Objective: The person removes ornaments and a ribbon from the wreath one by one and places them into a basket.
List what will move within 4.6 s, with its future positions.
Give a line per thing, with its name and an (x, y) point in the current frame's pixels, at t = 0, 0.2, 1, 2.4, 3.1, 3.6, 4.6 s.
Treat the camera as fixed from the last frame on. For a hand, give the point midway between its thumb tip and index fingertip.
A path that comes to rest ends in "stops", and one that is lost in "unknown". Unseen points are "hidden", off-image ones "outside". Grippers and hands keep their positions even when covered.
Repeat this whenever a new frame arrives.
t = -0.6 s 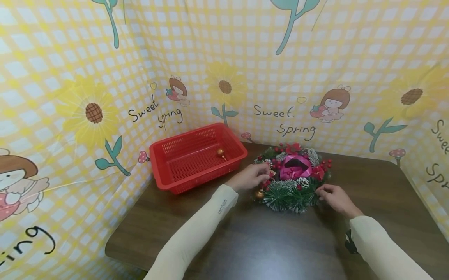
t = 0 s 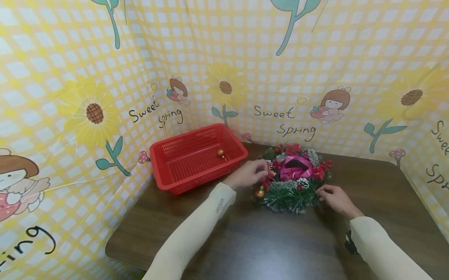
gold ball ornament: (260, 194) (260, 186) (213, 158) hidden (202, 163) stops
pink satin ribbon: (295, 168) (295, 168) (295, 168) (295, 168) (295, 168) (296, 166) (294, 155)
left hand: (259, 173) (253, 163) (207, 144) (208, 148) (276, 160) (278, 161) (279, 134)

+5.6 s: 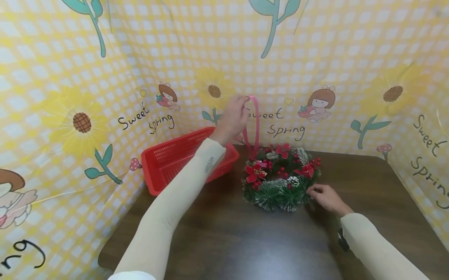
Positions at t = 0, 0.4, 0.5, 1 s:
pink satin ribbon: (254, 128) (230, 121) (222, 121) hidden
left hand: (240, 104) (211, 96) (204, 95) unknown

